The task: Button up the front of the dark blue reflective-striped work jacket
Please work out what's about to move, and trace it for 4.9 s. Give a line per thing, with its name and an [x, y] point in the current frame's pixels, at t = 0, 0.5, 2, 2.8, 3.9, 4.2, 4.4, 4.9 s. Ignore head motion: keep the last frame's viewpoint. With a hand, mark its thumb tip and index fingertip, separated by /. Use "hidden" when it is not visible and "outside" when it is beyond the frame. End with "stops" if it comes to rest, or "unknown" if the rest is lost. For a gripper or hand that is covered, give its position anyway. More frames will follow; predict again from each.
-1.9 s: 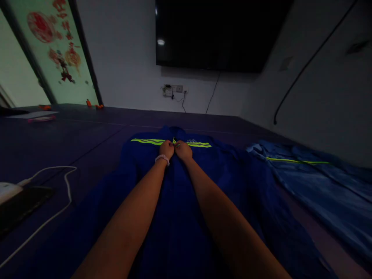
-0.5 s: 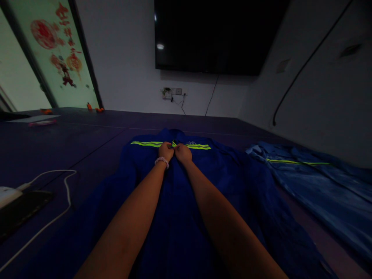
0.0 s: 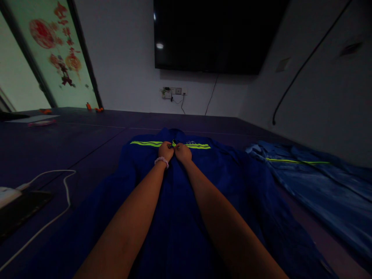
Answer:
left hand: [171, 149]/[171, 145] [171, 150]/[172, 145] [172, 144]/[170, 144] [172, 162]/[172, 164] [169, 167]/[174, 164] [171, 167]/[171, 165] [170, 165]/[172, 166] [169, 164]/[171, 164]

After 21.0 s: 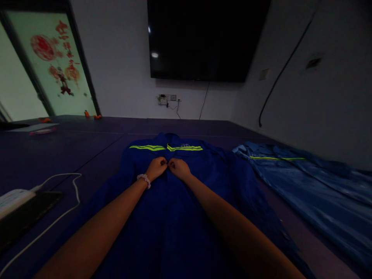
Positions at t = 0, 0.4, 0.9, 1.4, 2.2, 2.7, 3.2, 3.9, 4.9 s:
left hand: [165, 165]/[168, 165] [165, 165]/[168, 165] [165, 165]/[167, 164] [165, 164]/[167, 165] [167, 164]/[165, 169] [166, 165]/[164, 170] [165, 165]/[162, 171] [165, 166]/[163, 167] [167, 166]/[165, 167]

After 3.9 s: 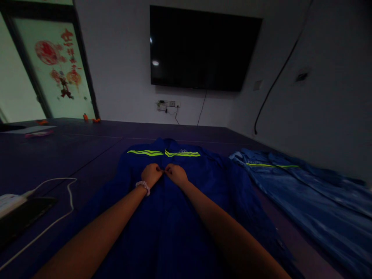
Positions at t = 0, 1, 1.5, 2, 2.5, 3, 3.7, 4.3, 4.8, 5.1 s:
left hand: [162, 172]/[161, 173] [165, 172]/[162, 172] [165, 174]/[163, 172] [162, 173]/[163, 171] [163, 172]/[163, 172] [167, 182]/[161, 191] [157, 201]/[164, 199] [162, 198]/[166, 195] [162, 199]/[163, 201] [162, 197]/[164, 199]
right hand: [166, 173]/[165, 172] [167, 171]/[165, 172] [168, 171]/[164, 170] [166, 171]/[163, 171] [166, 171]/[163, 171] [166, 165]/[167, 169] [164, 205]/[170, 197] [169, 198]/[169, 196] [169, 197]/[166, 199] [169, 199]/[164, 202]

